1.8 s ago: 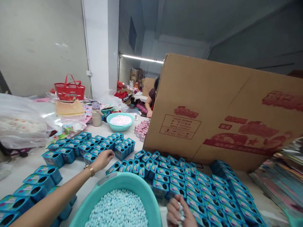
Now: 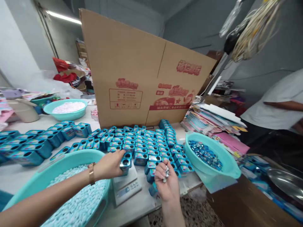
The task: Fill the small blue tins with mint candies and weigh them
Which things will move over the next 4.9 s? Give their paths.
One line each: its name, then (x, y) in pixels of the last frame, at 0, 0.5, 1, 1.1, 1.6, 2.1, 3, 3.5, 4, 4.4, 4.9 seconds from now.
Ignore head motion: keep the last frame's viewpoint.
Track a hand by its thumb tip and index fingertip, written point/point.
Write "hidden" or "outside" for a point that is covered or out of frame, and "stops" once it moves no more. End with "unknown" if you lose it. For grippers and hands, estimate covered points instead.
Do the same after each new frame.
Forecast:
handful of mint candies: (166, 173) (171, 176) (159, 168) (155, 165) (144, 155) (136, 152) (138, 151) (138, 151) (159, 150) (157, 153) (157, 156)
small blue tin: (127, 158) (129, 163) (125, 166) (125, 166) (125, 166) (127, 163) (127, 156) (126, 159) (122, 162) (126, 162) (70, 131)
small blue tin: (125, 165) (127, 171) (72, 172) (74, 178) (82, 174) (78, 177) stops
left hand: (122, 168)/(126, 154) (125, 176)/(128, 161) (79, 173)/(72, 168) (79, 177)/(73, 171) (92, 175)/(88, 158) (127, 167)/(129, 155) (131, 159)/(136, 155) (126, 160)/(130, 158) (114, 156)/(116, 150) (131, 167)/(130, 153) (69, 135)/(64, 129)
right hand: (166, 162)/(167, 164) (170, 164)/(172, 167) (159, 158)/(159, 159) (155, 155)/(156, 157) (145, 145)/(145, 148) (140, 142)/(138, 145) (141, 142)/(138, 144) (141, 142)/(138, 145) (161, 141)/(161, 144) (158, 145)/(159, 148) (155, 150)/(158, 150)

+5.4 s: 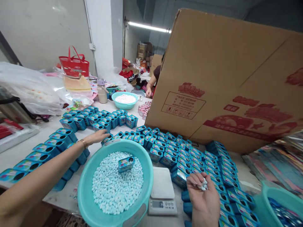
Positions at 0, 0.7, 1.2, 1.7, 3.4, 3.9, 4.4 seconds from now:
handful of mint candies: (204, 185) (211, 192) (217, 199) (199, 183) (129, 173) (126, 174) (125, 174)
small blue tin: (126, 164) (155, 156) (171, 177) (171, 177) (105, 160) (112, 166) (118, 171)
left hand: (114, 132)/(111, 131) (159, 162)/(157, 153) (173, 182)/(172, 155) (133, 175)/(131, 154) (120, 170)/(126, 171) (116, 170)/(125, 169) (113, 168)/(121, 170)
right hand: (204, 174)/(205, 177) (214, 182)/(214, 185) (221, 190)/(221, 191) (203, 174)/(202, 175) (130, 160)/(126, 164) (130, 162)/(127, 163) (132, 162)/(128, 163)

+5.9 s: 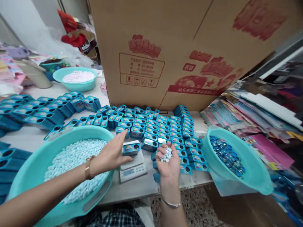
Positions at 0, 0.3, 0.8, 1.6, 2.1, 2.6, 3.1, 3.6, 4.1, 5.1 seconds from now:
handful of mint candies: (167, 154) (160, 148) (156, 144) (157, 151) (159, 152) (161, 153) (178, 172) (177, 168) (162, 151) (145, 142)
small blue tin: hidden hidden hidden hidden hidden (87, 86) (136, 145) (135, 153) (131, 149) (137, 149)
small blue tin: hidden hidden hidden hidden hidden (79, 90) (131, 155) (127, 162) (74, 158) (79, 154)
left hand: (131, 158)/(129, 132) (114, 155)/(111, 133) (115, 156)/(114, 136) (73, 106)/(71, 102) (88, 100)/(89, 94) (81, 90)/(82, 80) (130, 157)/(137, 141) (126, 165)/(134, 151) (77, 161)/(76, 149) (140, 153)/(142, 144)
right hand: (170, 145)/(169, 144) (164, 139)/(163, 139) (159, 135)/(160, 135) (157, 142)/(161, 140) unknown

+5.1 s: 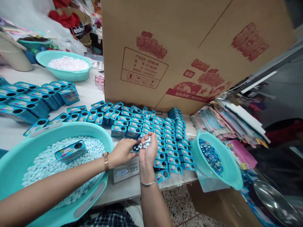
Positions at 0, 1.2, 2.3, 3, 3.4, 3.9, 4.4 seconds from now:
handful of mint candies: (145, 143) (174, 159) hidden (168, 160) (170, 159) (160, 149) (155, 147)
small blue tin: (134, 149) (131, 151) (85, 103) (90, 103) stops
small blue tin: (71, 152) (71, 152) (71, 152) (124, 145) (128, 151) stops
left hand: (138, 153)/(140, 144) (126, 153)/(128, 139) (89, 102)/(87, 98) (122, 150)/(126, 138) (124, 151)/(122, 121) (86, 151)/(82, 128) (128, 159)/(133, 142)
right hand: (155, 134)/(151, 134) (175, 148)/(178, 151) unknown

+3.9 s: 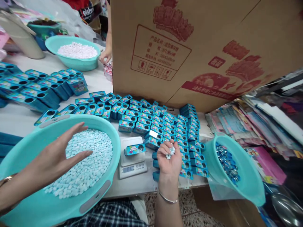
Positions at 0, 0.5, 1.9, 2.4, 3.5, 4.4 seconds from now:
handful of mint candies: (170, 152) (166, 150) (175, 157) (178, 167) (165, 152) (174, 151)
small blue tin: (135, 150) (136, 149) (77, 99) stops
small blue tin: (77, 85) (77, 85) (73, 82) (133, 143) (133, 150) (132, 153)
left hand: (90, 150)/(86, 123) (134, 159)/(141, 141) (79, 83)/(75, 79) (136, 151)/(135, 141) (116, 160)/(117, 131) (132, 157)/(132, 131)
right hand: (174, 142)/(174, 143) (171, 140)/(171, 142) (176, 147)/(181, 148) (181, 156)/(184, 159) (170, 141)/(169, 143) (175, 141)/(177, 146)

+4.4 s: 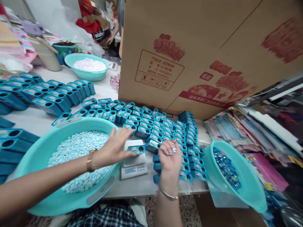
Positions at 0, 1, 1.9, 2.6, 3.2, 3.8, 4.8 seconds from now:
handful of mint candies: (172, 150) (178, 158) (128, 139) (99, 149) (117, 145) (122, 144) (166, 160)
small blue tin: (136, 150) (126, 128) hidden hidden hidden hidden hidden
small blue tin: hidden hidden hidden hidden hidden (55, 104) (103, 105)
small blue tin: hidden hidden hidden hidden hidden (47, 109) (88, 116)
left hand: (135, 154)/(136, 132) (125, 132)/(127, 120) (39, 121)/(36, 107) (73, 148)/(82, 141) (29, 111)/(37, 98) (44, 112)/(53, 103) (92, 124)/(102, 94)
right hand: (173, 141)/(175, 145) (175, 150)/(180, 152) (132, 129)/(132, 129) (103, 138)/(101, 139) (119, 137)/(119, 136) (124, 137)/(126, 136) (171, 151)/(172, 152)

